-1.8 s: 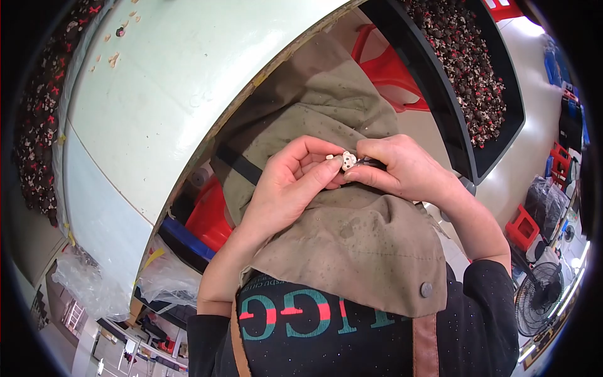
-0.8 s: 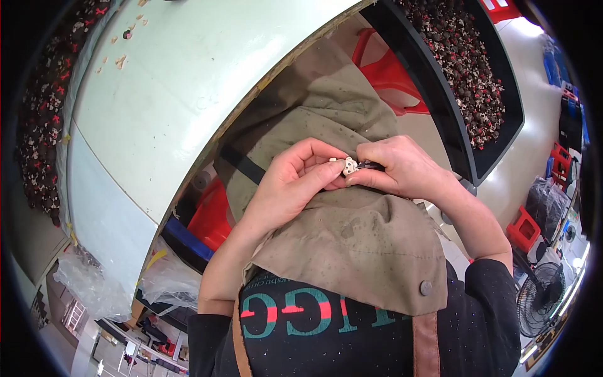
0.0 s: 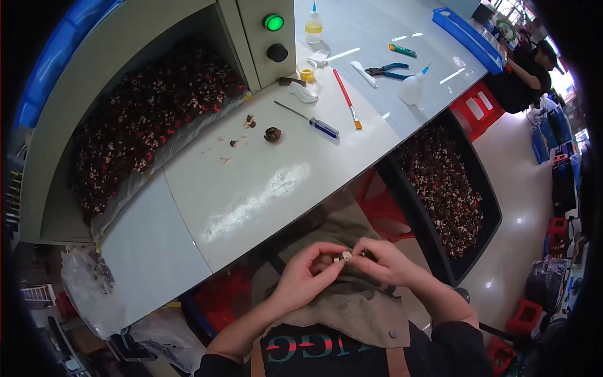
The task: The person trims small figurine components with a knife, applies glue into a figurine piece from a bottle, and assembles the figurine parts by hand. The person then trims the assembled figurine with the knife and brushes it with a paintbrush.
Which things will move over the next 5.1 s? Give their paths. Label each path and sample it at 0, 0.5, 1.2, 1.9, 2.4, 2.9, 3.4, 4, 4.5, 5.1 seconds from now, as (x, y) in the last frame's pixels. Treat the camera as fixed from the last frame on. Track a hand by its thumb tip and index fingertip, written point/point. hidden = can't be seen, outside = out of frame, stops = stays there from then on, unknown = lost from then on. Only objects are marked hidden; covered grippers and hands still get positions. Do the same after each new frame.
small figurine body with cream face: (345, 256) (322, 226) (333, 232) outside outside (277, 229) (245, 165) stops
black craft knife: (368, 254) (353, 233) (360, 231) (396, 112) (397, 104) (386, 101) stops
brown figurine hair piece with red bow: (272, 135) (272, 135) (272, 135) (272, 135) (272, 135) (293, 144) (304, 195) (316, 252) (312, 248) (318, 241)
white glue bottle with blue nozzle: (412, 89) (412, 89) (412, 89) (412, 89) (412, 89) (412, 89) (412, 89) (414, 88) (434, 90) (410, 221)
left hand: (338, 265)/(341, 250) (325, 242)/(320, 216) (336, 247)/(329, 223) outside/(441, 367) outside (278, 244)/(282, 226) (337, 216)/(344, 196) (317, 252)/(321, 236) (292, 249)/(309, 230) (294, 243)/(309, 225)
right hand: (355, 261)/(355, 261) (357, 235)/(340, 217) (349, 236)/(341, 218) (377, 110)/(381, 101) (332, 99)/(332, 89) (289, 157)/(283, 138) (348, 235)/(343, 205) (400, 94)/(424, 77) (415, 103)/(417, 86) (392, 250)/(407, 205)

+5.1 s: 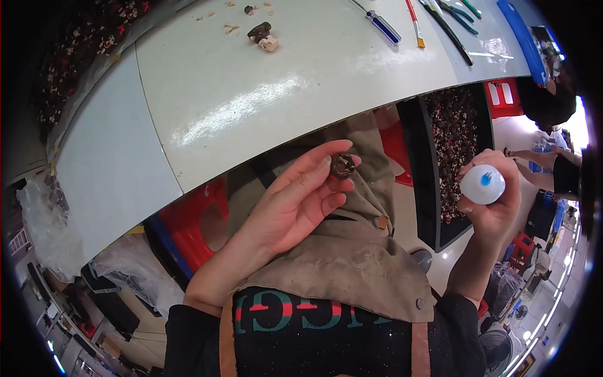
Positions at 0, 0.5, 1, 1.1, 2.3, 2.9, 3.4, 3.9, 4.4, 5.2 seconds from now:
brown figurine hair piece with red bow: (342, 166) (347, 172) (348, 176) (349, 176) (342, 170) (339, 169) (338, 166) (341, 166) (343, 168) (347, 170)
white glue bottle with blue nozzle: (482, 185) (441, 190) (427, 185) (427, 185) (426, 183) (425, 185) (425, 192) (428, 189) (429, 191) (423, 194)
left hand: (317, 162)/(339, 142) (322, 171)/(344, 153) (322, 175)/(346, 158) (323, 174)/(345, 158) (335, 187)/(334, 153) (334, 191)/(331, 152) (332, 187)/(330, 149) (333, 190)/(332, 153) (333, 190)/(335, 153) (336, 187)/(343, 148)
right hand: (451, 211)/(478, 162) (419, 222)/(450, 177) (407, 211)/(438, 174) (407, 211)/(438, 174) (407, 208)/(437, 174) (405, 216)/(436, 173) (404, 223)/(434, 178) (405, 222)/(437, 176) (409, 219)/(438, 178) (402, 219)/(434, 183)

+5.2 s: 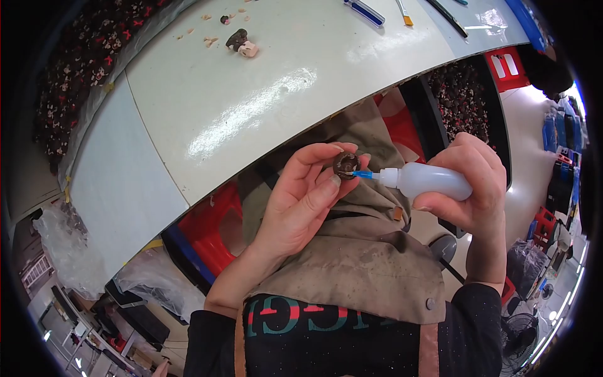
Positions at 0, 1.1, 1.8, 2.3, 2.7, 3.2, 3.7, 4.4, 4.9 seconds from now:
small figurine body with cream face: (242, 43) (242, 43) (242, 43) (315, 53) (407, 156) (389, 188) (387, 193) (380, 186) (383, 194)
brown figurine hair piece with red bow: (346, 165) (331, 153) (202, 96) (224, 105) (358, 169) (368, 184) (367, 190) (368, 175) (375, 182)
white glue bottle with blue nozzle: (428, 182) (483, 74) (467, 9) stops
left hand: (335, 184)/(337, 143) (314, 164)/(323, 130) (177, 119)/(193, 79) (193, 121)/(214, 87) (337, 174)/(351, 146) (350, 189)/(364, 165) (359, 204)/(366, 175) (357, 179)/(365, 149) (362, 179)/(362, 145)
right hand: (408, 212)/(438, 168) (477, 77)/(471, 65) outside (295, 68)/(297, 38) (406, 182)/(404, 140) (394, 203)/(397, 173) (385, 205)/(386, 181) (372, 207)/(387, 168) (376, 219)/(374, 169)

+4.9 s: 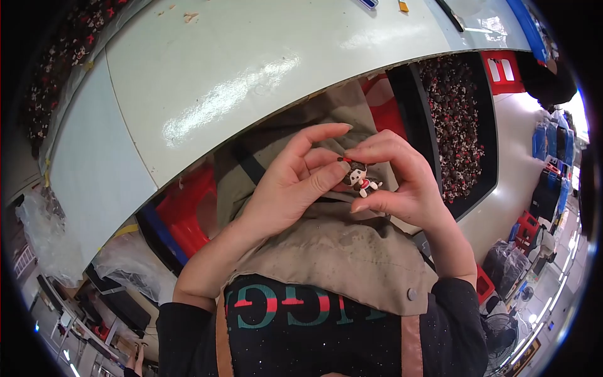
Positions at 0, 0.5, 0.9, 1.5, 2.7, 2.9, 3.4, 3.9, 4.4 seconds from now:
small figurine body with cream face: (363, 183) (369, 173) (368, 174) (360, 172) (341, 166) (341, 168) stops
brown figurine hair piece with red bow: (354, 170) (358, 161) (356, 163) (355, 161) (340, 157) (340, 159) (339, 164) (335, 161) (335, 160)
left hand: (339, 165)/(343, 129) (344, 178)/(357, 136) (341, 183)/(357, 141) (351, 182)/(360, 136) (326, 144)/(354, 144) unknown
right hand: (353, 210)/(353, 155) (358, 199)/(371, 146) (355, 201)/(371, 157) (356, 188)/(369, 155) (346, 171)/(356, 145) (346, 171)/(352, 147) (345, 179)/(358, 155) (341, 175)/(353, 156) (341, 175)/(355, 155)

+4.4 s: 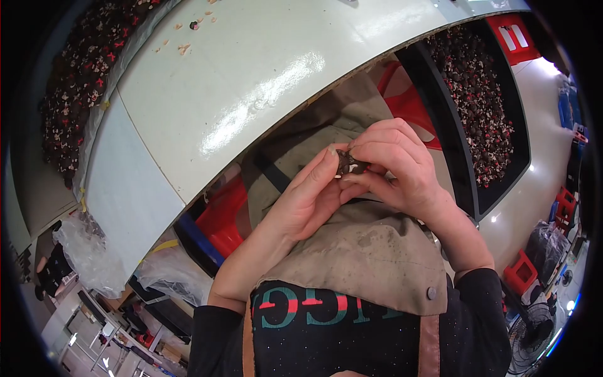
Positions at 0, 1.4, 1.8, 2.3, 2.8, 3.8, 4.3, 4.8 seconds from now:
small figurine body with cream face: (351, 169) (365, 176) (359, 168) (364, 172) (374, 169) (388, 151) hidden hidden
brown figurine hair piece with red bow: (344, 160) (358, 160) (352, 152) (365, 157) (369, 162) (376, 149) hidden hidden
left hand: (326, 147)/(362, 146) (384, 188)/(357, 149) (369, 181)/(346, 139) (363, 186)/(362, 144) (355, 176)/(347, 135) (345, 159)/(341, 129) (341, 159)/(344, 141) (135, 79)/(140, 59)
right hand: (352, 174)/(360, 153) (360, 175)/(375, 152) (378, 177)/(376, 147) (372, 174)/(371, 160) (370, 177)/(372, 152) (388, 162)/(398, 142) (454, 100)/(472, 84) (400, 102)/(401, 83)

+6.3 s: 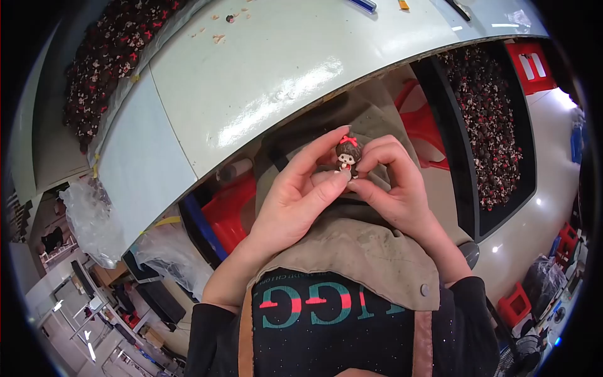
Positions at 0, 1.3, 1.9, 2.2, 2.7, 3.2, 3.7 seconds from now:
complete brown figurine with red bow: (348, 156) (339, 156) (336, 157) (336, 160) (337, 161) (331, 164) (329, 165)
left hand: (342, 176)/(340, 129) (320, 150)/(329, 129) (324, 157)/(332, 133) (329, 167)/(334, 134) (331, 175)/(337, 136) (318, 153)/(332, 140) (314, 151)/(335, 142)
right hand: (351, 186)/(364, 167) (354, 174)/(355, 161) (351, 178)/(354, 163) (350, 181)/(356, 164) (349, 183)/(355, 167) (344, 180)/(353, 164) (342, 182)/(348, 167)

